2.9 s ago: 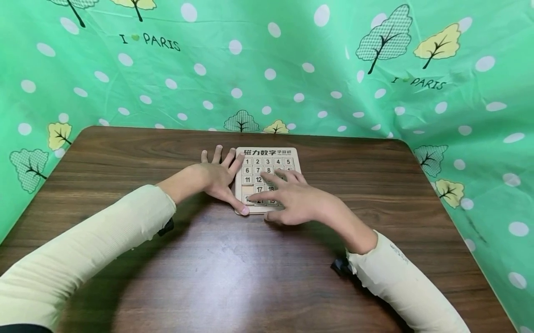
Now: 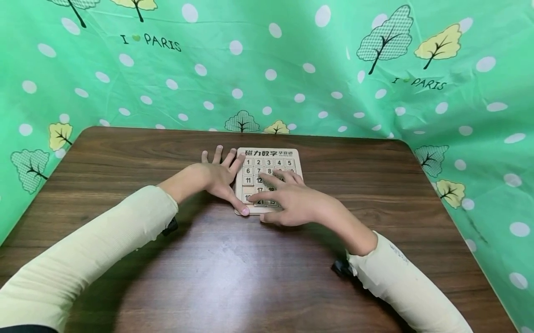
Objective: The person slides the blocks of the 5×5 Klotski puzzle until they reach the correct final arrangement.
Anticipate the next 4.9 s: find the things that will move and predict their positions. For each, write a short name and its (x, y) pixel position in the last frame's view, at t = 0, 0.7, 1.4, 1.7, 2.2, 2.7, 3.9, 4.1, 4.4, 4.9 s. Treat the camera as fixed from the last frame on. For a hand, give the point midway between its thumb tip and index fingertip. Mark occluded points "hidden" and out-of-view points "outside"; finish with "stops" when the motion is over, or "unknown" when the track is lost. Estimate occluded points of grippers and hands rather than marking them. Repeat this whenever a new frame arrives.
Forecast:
wooden tile numbered 17: (259, 190) (248, 191) (253, 191) stops
wooden tile numbered 18: (270, 190) (265, 190) (260, 191) stops
wooden tile numbered 19: (272, 203) (272, 203) (272, 203) (271, 200) (271, 190) stops
wooden tile numbered 20: (283, 190) (283, 190) (283, 190) (283, 190) (283, 190) (283, 190) (283, 190) (283, 190) (283, 190) (295, 191)
wooden tile numbered 22: (284, 201) (284, 201) (284, 201) (284, 201) (283, 201) (272, 201) stops
wooden tile numbered 24: (294, 190) (294, 190) (294, 190) (294, 190) (294, 190) (294, 190) (294, 191) (296, 201) stops
right hand: (261, 209) (264, 204) (273, 205) (283, 210) (293, 209) (287, 211) (308, 202) (308, 209) (300, 201) (306, 198)

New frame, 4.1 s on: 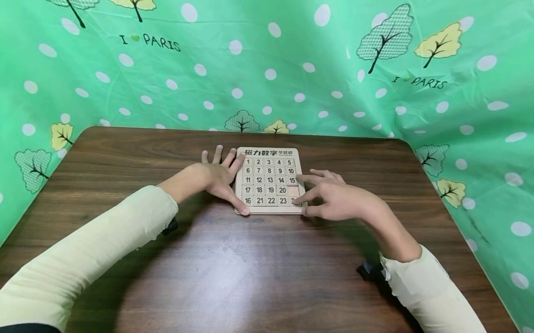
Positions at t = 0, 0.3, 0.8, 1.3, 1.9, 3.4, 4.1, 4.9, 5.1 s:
wooden tile numbered 18: (259, 190) (259, 190) (259, 190) (259, 190) (261, 192) (272, 192) stops
wooden tile numbered 19: (270, 190) (270, 190) (270, 190) (282, 190) hidden hidden (284, 192) stops
wooden tile numbered 20: (283, 190) (283, 190) (294, 191) stops
wooden tile numbered 21: (259, 201) (259, 201) (259, 201) (259, 201) (259, 201) (259, 201) (261, 202) (249, 203) (249, 203)
right hand: (308, 208) (300, 200) (305, 198) (294, 196) (280, 199) (266, 212) (279, 218) (291, 221) (283, 222)

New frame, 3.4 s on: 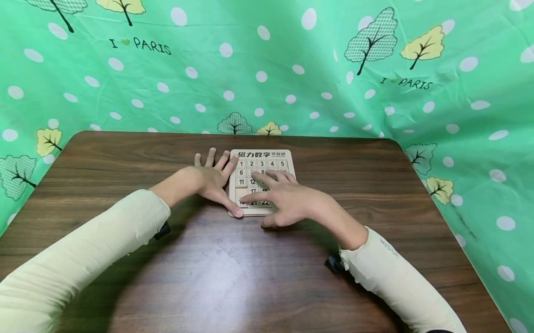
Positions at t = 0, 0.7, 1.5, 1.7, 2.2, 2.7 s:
wooden tile numbered 21: (254, 203) (253, 202) (241, 203) stops
wooden tile numbered 22: (265, 203) (265, 203) (264, 202) (254, 203) stops
right hand: (258, 211) (272, 217) (283, 220) (275, 221) (292, 218) unknown

